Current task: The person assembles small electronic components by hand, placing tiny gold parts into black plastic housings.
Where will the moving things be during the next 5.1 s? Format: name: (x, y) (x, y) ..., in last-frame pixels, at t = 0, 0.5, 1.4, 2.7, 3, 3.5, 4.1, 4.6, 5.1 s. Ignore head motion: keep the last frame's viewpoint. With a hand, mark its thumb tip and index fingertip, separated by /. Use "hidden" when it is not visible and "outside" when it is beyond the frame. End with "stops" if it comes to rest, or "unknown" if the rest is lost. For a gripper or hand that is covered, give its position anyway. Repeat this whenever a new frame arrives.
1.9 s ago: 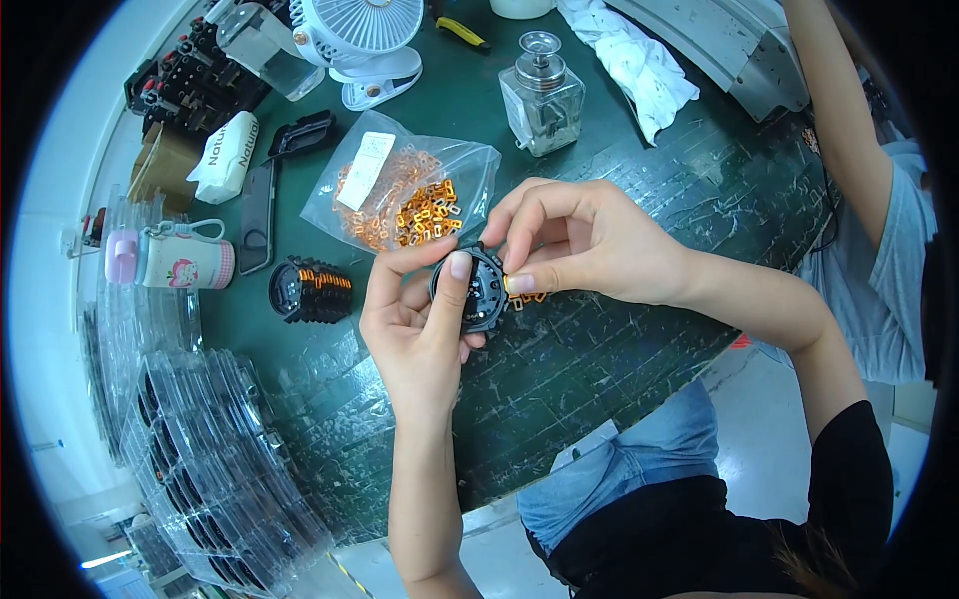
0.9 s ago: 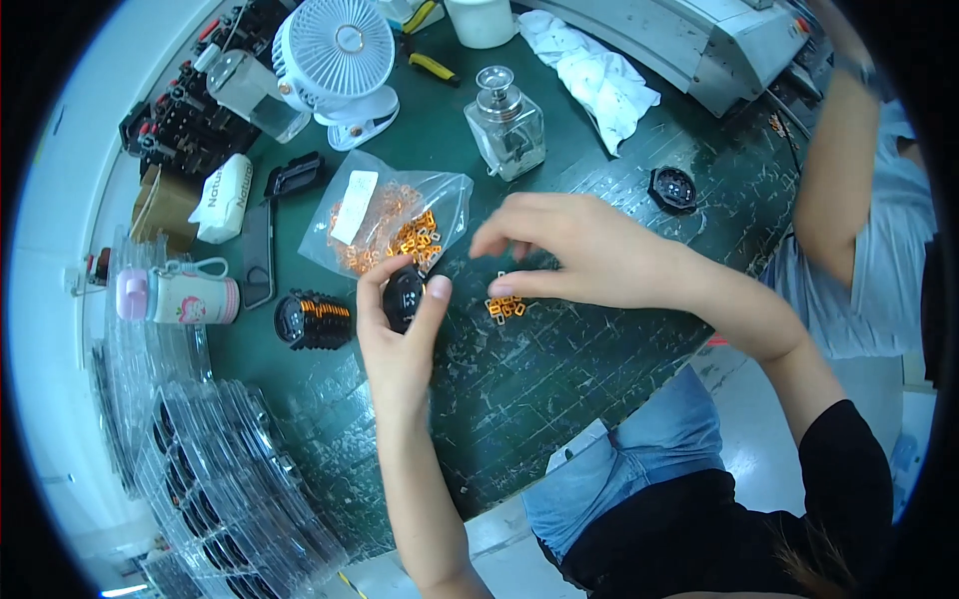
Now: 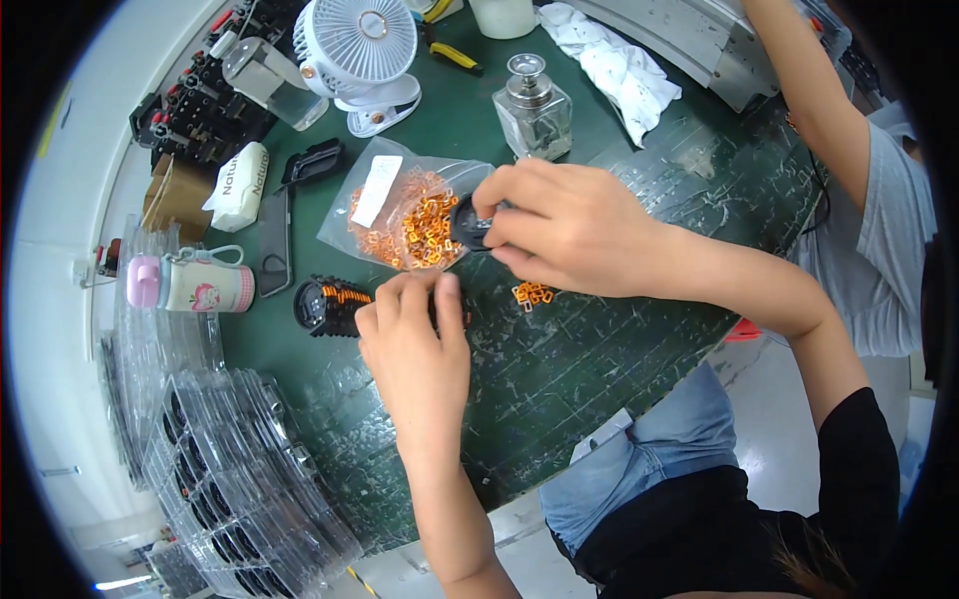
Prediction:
black round watch housing: (477, 223) (421, 265) (476, 283) (478, 286) (475, 289) (476, 302) (479, 294) (399, 308) (433, 311)
black round watch housing: hidden hidden hidden hidden hidden (682, 183) (682, 183) (688, 185) (570, 204)
left hand: (457, 287)/(433, 278) (405, 262)/(397, 253) (451, 253)/(460, 239) (460, 257)/(468, 244) (457, 262)/(464, 246) (458, 273)/(459, 254) (461, 269)/(471, 254) (428, 283)/(398, 276) (465, 312)/(436, 285)
right hand: (514, 247)/(517, 235) (517, 301)/(502, 289) (516, 277)/(509, 268) (518, 282)/(510, 272) (516, 287)/(510, 276) (517, 296)/(517, 269) (519, 284)/(515, 262) (712, 210)/(702, 190) (612, 216)/(603, 201)

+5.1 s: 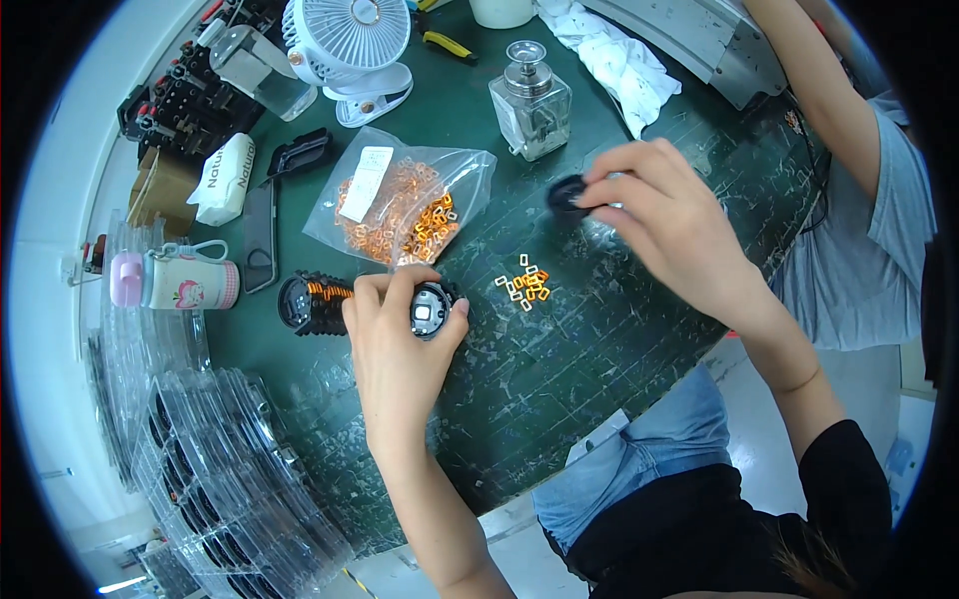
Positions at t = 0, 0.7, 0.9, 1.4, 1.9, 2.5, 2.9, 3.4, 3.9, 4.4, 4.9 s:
black round watch housing: (572, 199) (392, 273) (421, 272) (464, 274) (465, 274) (478, 286) (479, 291) (481, 295) (485, 302) (414, 319) (439, 312)
black round watch housing: hidden hidden hidden hidden hidden (699, 195) (699, 195) (699, 195) (699, 195) (697, 204) (535, 222)
tiny gold rectangular part: hidden hidden hidden hidden hidden (509, 266) (511, 288) (512, 293) (522, 300) hidden hidden
left hand: (458, 309)/(428, 282) (378, 262)/(383, 264) (396, 259)/(403, 249) (440, 256)/(442, 228) (442, 258)/(442, 229) (456, 257)/(456, 247) (471, 265)/(458, 248) (475, 268)/(454, 250) (482, 272)/(460, 256) (411, 291)/(404, 278) (415, 276)/(404, 273)
right hand: (613, 212)/(605, 196) (538, 283)/(524, 272) (544, 292)/(532, 282) (545, 265)/(535, 260) (547, 275)/(540, 269) (528, 274)/(519, 255) (530, 292)/(522, 277) (526, 300)/(521, 278) (527, 297)/(520, 252) (691, 232)/(692, 208) (571, 258)/(578, 248)

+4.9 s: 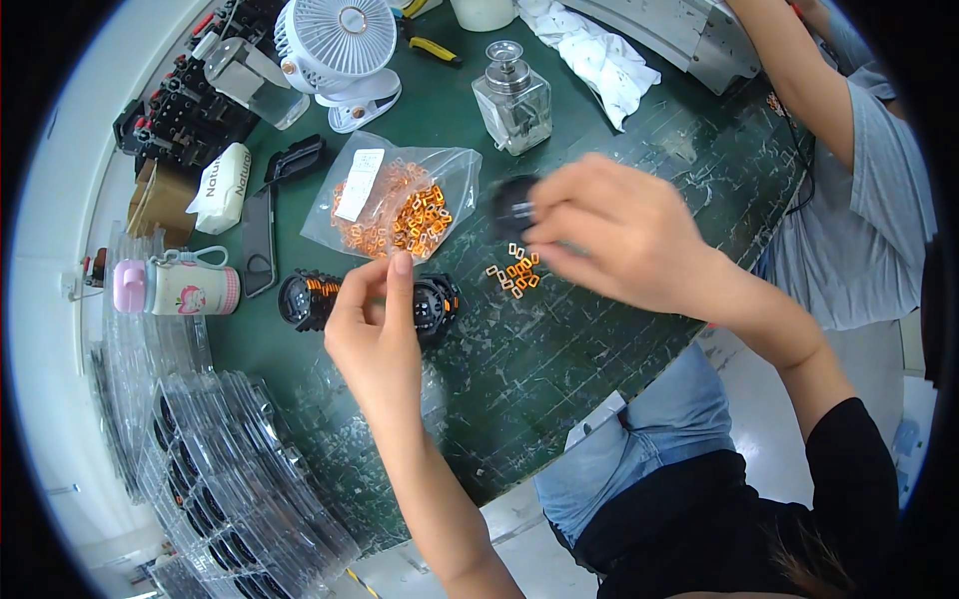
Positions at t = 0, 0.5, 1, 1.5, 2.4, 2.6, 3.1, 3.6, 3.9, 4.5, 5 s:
black round watch housing: (517, 208) (403, 261) (415, 270) (446, 279) (459, 287) (452, 291) (452, 296) (404, 310) (427, 302) stops
black round watch housing: hidden hidden hidden hidden hidden (660, 164) (660, 164) (660, 164) (680, 174) (425, 232) (395, 269)
tiny gold rectangular part: hidden hidden hidden (492, 248) (485, 288) (481, 291) (487, 297) hidden hidden hidden hidden
left hand: (407, 270)/(396, 268) (379, 255)/(382, 246) (380, 257)/(391, 238) (410, 253)/(423, 236) (436, 256)/(439, 243) (436, 262)/(434, 245) (450, 265)/(446, 251) (399, 275)/(381, 270) (418, 279)/(397, 270) (412, 256)/(387, 250) (353, 269)/(364, 250)
right hand: (555, 244)/(561, 232) (533, 277)/(523, 270) (533, 272)/(532, 261) (506, 251)/(494, 241) (501, 298)/(488, 274) (498, 301)/(496, 277) (498, 302)/(495, 276) (640, 194)/(632, 162) (691, 200)/(684, 179) (497, 277)/(497, 268) (551, 253)/(549, 237)

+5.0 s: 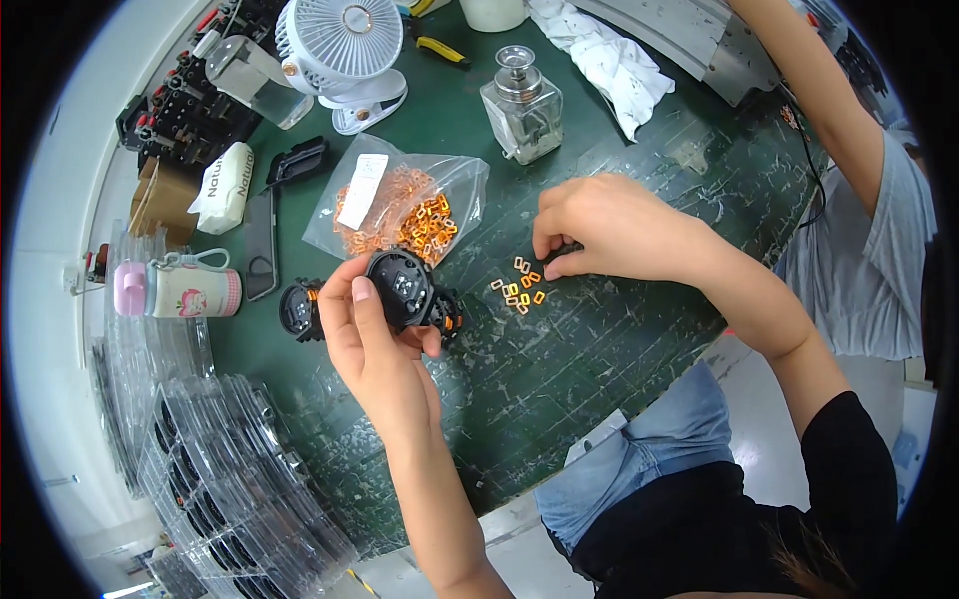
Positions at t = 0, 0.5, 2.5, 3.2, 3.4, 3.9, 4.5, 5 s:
black round watch housing: (399, 288) (459, 312) (464, 331) (468, 328) (469, 328) (470, 328) (355, 315) (406, 317)
tiny gold rectangular part: hidden (508, 284) (508, 332) (512, 325) (511, 324) (512, 327) (365, 309) hidden
left hand: (356, 282)/(368, 263) (425, 272)/(440, 261) (457, 296)/(439, 273) unknown
right hand: (558, 266)/(557, 250) (524, 291)/(520, 273) (522, 334)/(477, 274) (523, 328)/(496, 289) (521, 326)/(493, 288) (522, 331)/(493, 287) (516, 223)/(483, 213) (517, 206)/(484, 213)

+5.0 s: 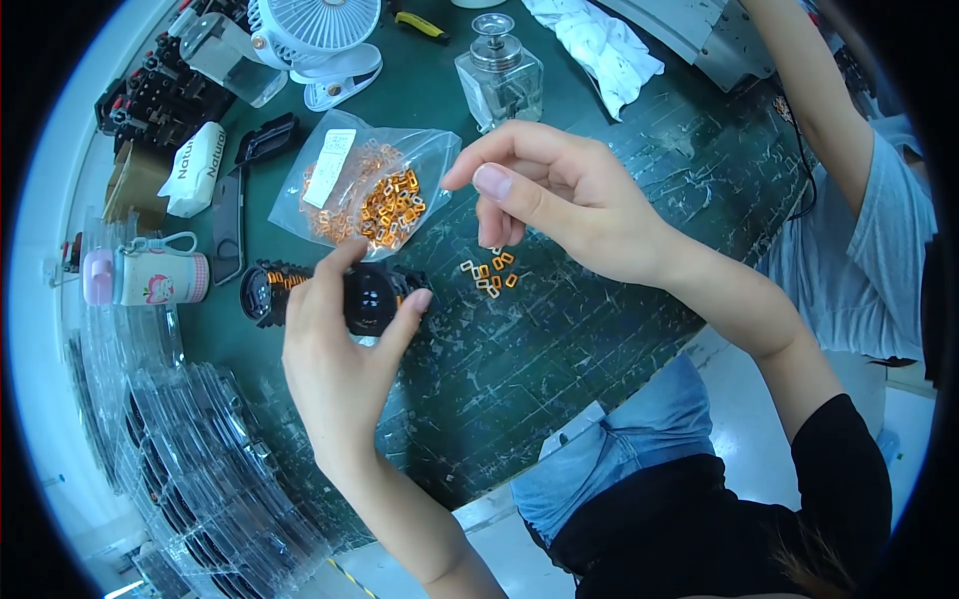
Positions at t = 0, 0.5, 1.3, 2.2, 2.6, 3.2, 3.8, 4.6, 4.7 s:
black round watch housing: (367, 299) (381, 303) (388, 290) (379, 297) stops
black round watch housing: hidden hidden hidden hidden hidden hidden (688, 154) (584, 167) (531, 197)
left hand: (416, 294)/(356, 248) (409, 329)/(374, 255) (416, 313)/(381, 245) (407, 327)/(373, 247) (403, 324)/(359, 256) (376, 311)/(339, 244) (409, 280)/(414, 248) (511, 269)/(490, 241) (508, 262)/(469, 232)
right hand: (488, 178)/(452, 186) (504, 158)/(458, 191) (490, 182)/(457, 190) (521, 259)/(517, 249) (518, 263)/(518, 251) (511, 236)/(512, 223) (534, 264)/(529, 253) (617, 213)/(618, 196) (574, 246)/(568, 227)

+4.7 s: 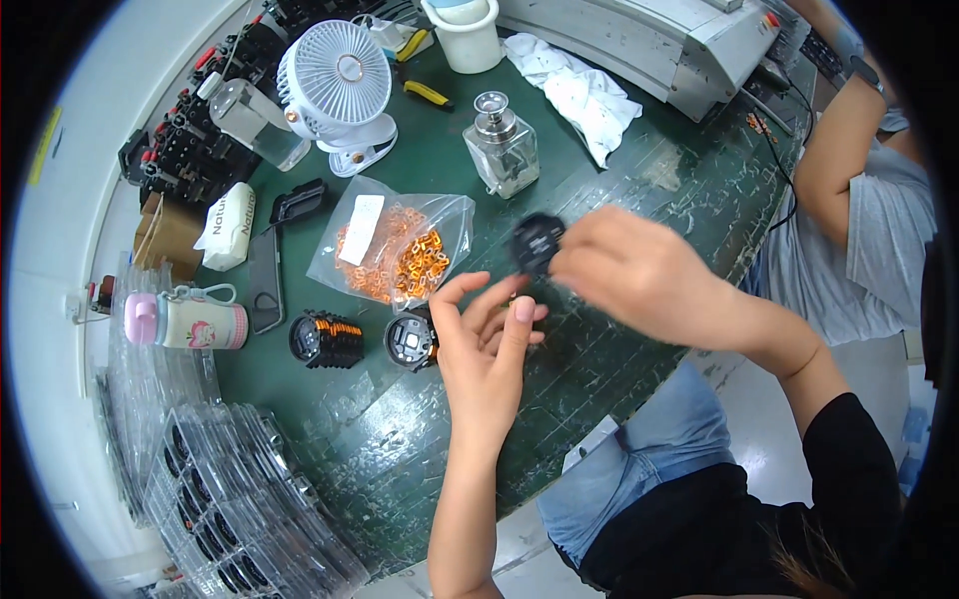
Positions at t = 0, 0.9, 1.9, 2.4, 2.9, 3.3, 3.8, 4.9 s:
black round watch housing: (538, 244) (479, 317) (459, 323) (472, 325) (478, 323) (478, 326) (475, 328) (351, 346)
left hand: (525, 299)/(491, 277) (433, 294)/(451, 284) (423, 290)/(437, 284) (439, 292)/(446, 284) (449, 289)/(455, 281) (450, 296)/(455, 283) (451, 296)/(451, 285) (312, 347)/(323, 293)
right hand: (578, 280)/(571, 265) (518, 301)/(506, 288) (527, 310)/(522, 297) (517, 320)/(505, 304) (516, 325)/(504, 309) (516, 333)/(505, 315) (515, 336)/(504, 318) (503, 279)/(492, 266)

